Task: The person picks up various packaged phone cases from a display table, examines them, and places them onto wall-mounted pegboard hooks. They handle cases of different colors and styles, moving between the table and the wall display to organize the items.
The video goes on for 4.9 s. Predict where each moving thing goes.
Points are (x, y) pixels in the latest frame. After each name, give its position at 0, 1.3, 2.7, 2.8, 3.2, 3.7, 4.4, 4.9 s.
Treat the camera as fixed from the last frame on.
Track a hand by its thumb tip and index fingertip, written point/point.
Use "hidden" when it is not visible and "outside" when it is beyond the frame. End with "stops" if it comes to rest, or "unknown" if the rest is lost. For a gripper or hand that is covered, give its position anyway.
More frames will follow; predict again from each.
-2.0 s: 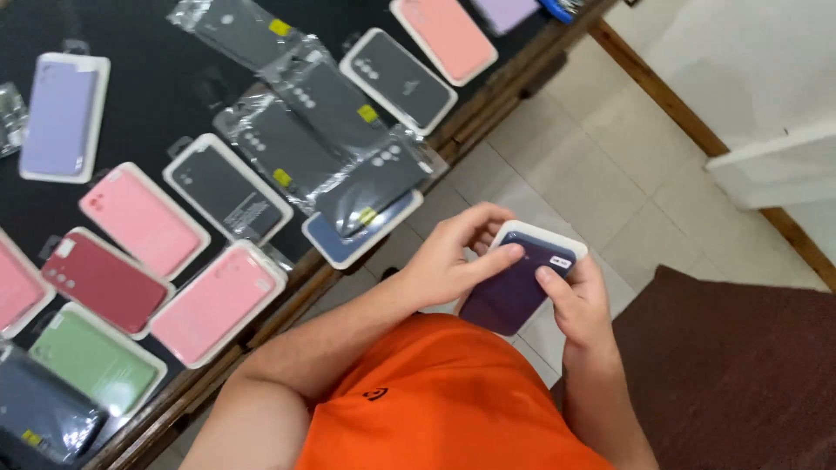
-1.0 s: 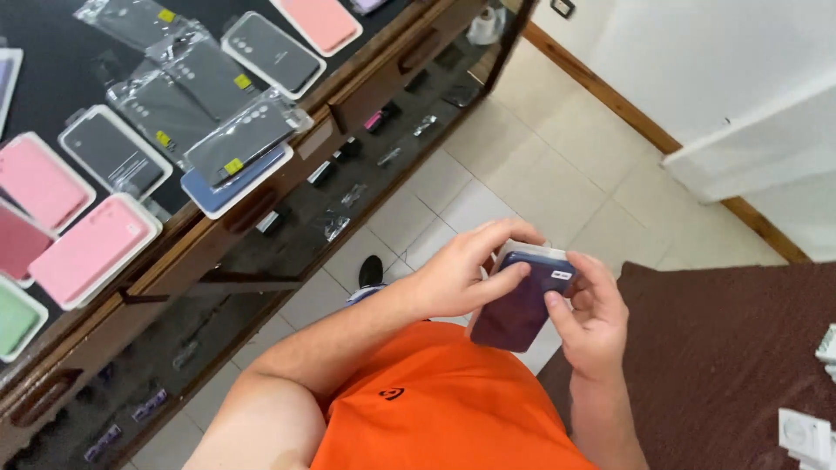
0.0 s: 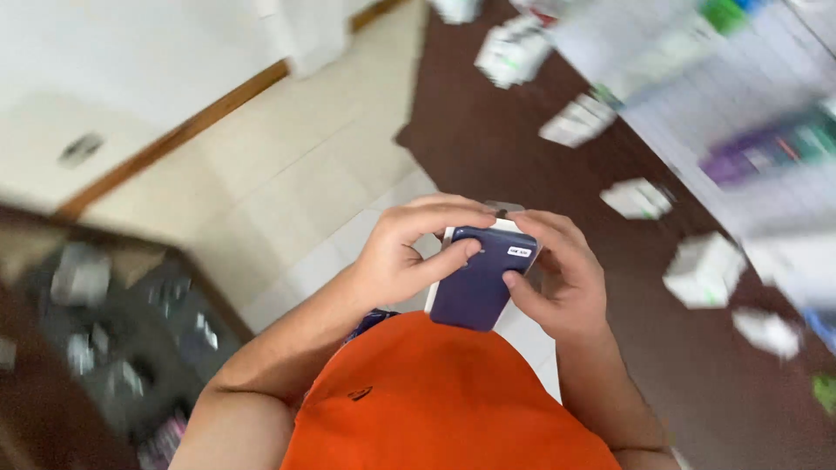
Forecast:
navy phone case in white package: (479, 275) outside outside outside outside hidden hidden hidden
left hand: (477, 241)/(493, 218) outside outside outside outside outside outside outside
right hand: (500, 274)/(518, 221) (821, 413)/outside outside outside outside outside outside outside

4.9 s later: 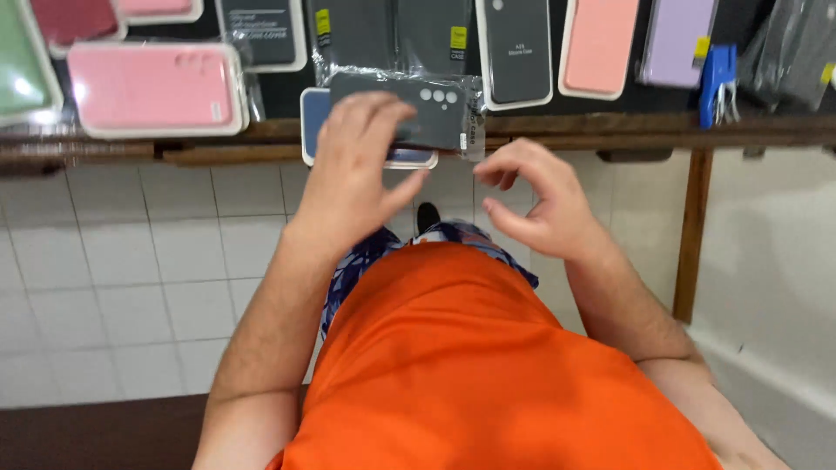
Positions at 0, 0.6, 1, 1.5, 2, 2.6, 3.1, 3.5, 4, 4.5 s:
black phone case in clear bag: (402, 112) (400, 117) (391, 130) (392, 141) (372, 110) (371, 111) (359, 117) (336, 71) (297, 47) (332, 80)
blue phone case in white package: (366, 133) (386, 160) (400, 178) (397, 170) (372, 118) (372, 118) (372, 118) (372, 118) (356, 115) (368, 122)
left hand: (420, 173)/(413, 115) (381, 166)/(400, 77) (376, 173)/(394, 98) (370, 183)/(385, 96) (352, 161)/(358, 73) (354, 173)/(360, 64) (338, 172)/(341, 80) (341, 143)/(305, 34) (319, 115)/(263, 6) (341, 158)/(305, 43)
right hand: (480, 197)/(477, 171) (480, 182)/(491, 153) (424, 196)/(412, 188) (425, 185)/(417, 191) (424, 168)/(428, 179) (427, 180)/(429, 189) (424, 189)/(423, 187) (399, 158)/(388, 169) (398, 154)/(389, 165) (400, 157)/(388, 172)

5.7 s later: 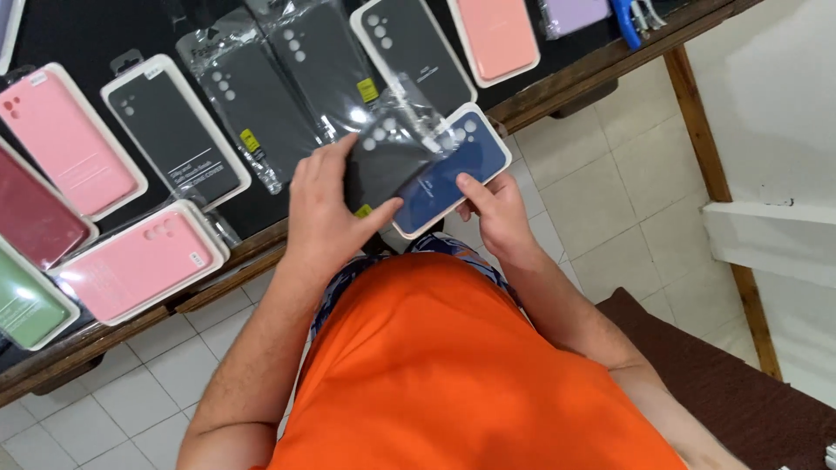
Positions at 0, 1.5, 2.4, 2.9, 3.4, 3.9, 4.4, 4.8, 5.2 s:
black phone case in clear bag: (388, 157) (466, 272) (530, 459) outside outside outside outside outside outside
blue phone case in white package: (448, 172) (376, 179) stops
left hand: (397, 205)/(355, 136) (494, 275)/(506, 247) outside outside outside outside outside outside outside
right hand: (459, 174)/(457, 176) (508, 296)/(509, 285) outside outside outside outside outside outside outside

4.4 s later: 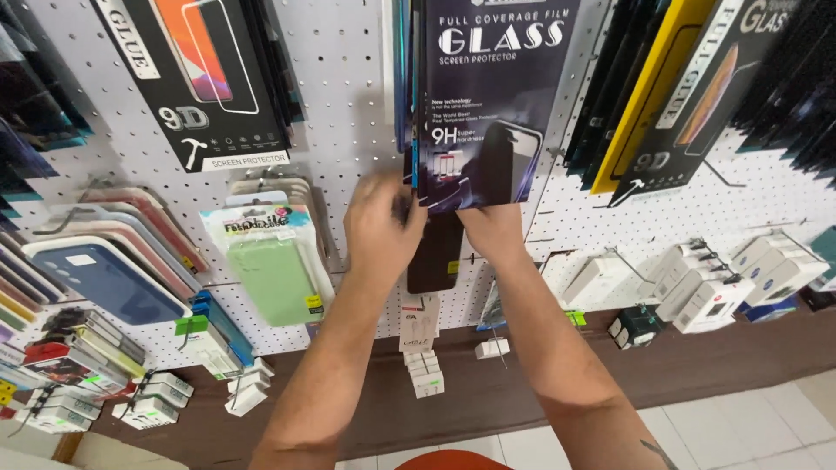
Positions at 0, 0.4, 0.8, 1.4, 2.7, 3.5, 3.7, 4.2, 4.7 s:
black phone case in clear bag: (435, 245) (438, 218) stops
left hand: (418, 187)/(413, 187) (427, 292)/(415, 283) outside/(546, 458) outside unknown
right hand: (451, 176)/(448, 162) (488, 268)/(498, 253) outside outside outside unknown

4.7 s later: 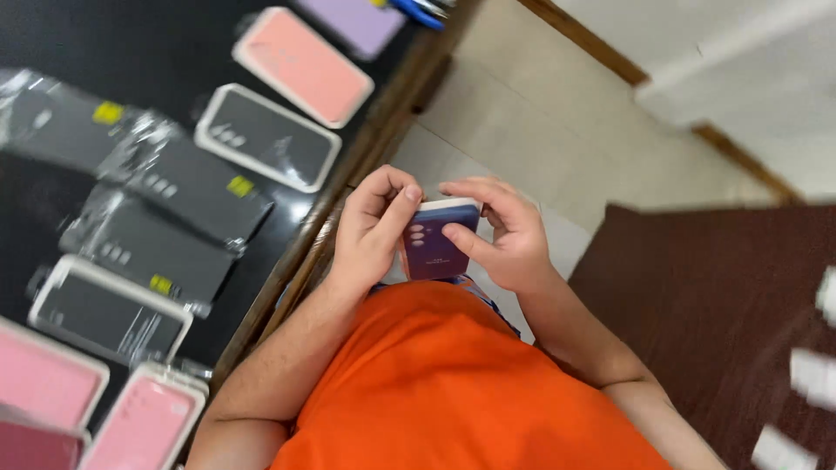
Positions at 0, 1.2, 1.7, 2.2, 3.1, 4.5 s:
blue phone case in white package: (438, 239) outside outside outside outside hidden
left hand: (412, 186)/(423, 202) outside outside outside outside (590, 421)/(592, 409)
right hand: (440, 228)/(448, 186) outside outside outside outside (586, 389)/(591, 377)

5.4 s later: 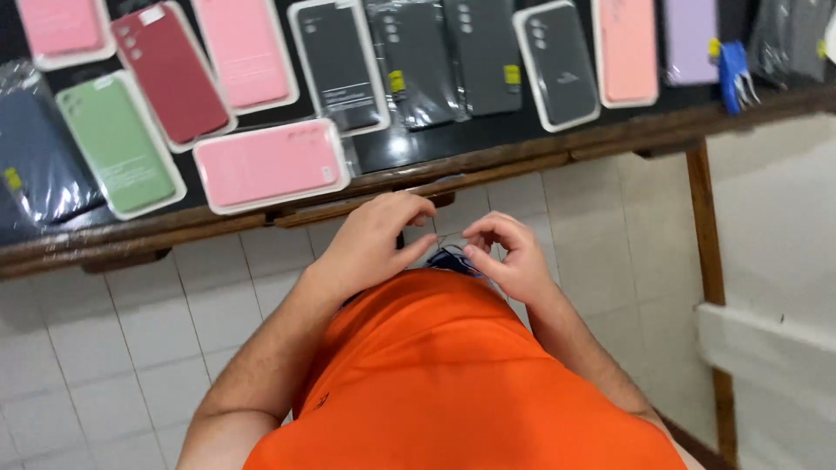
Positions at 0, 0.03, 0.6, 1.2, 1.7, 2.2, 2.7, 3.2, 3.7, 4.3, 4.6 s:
stack of packaged cases with pink front case: (270, 164) (270, 164) (270, 164) (271, 162) (270, 157) (235, 139) (196, 130) (212, 174) (70, 320) outside outside
black phone case in clear bag: hidden hidden hidden hidden hidden (300, 140) (306, 147) (281, 168) (82, 274) outside outside
left hand: (431, 239)/(436, 218) (423, 238)/(427, 216) (312, 207)/(262, 151) (308, 213)/(288, 122) (303, 207)/(294, 118) (264, 178)/(235, 97) (228, 159)/(204, 94) (246, 202)/(208, 133) (71, 328)/(55, 295) outside outside
right hand: (465, 248)/(465, 235) (459, 245)/(459, 233) (431, 204)/(423, 194) (450, 181)/(444, 170) (351, 210)/(353, 194) (305, 173)/(299, 162) (332, 147)/(320, 138) (274, 193)/(265, 171) (90, 320)/(81, 292) outside outside

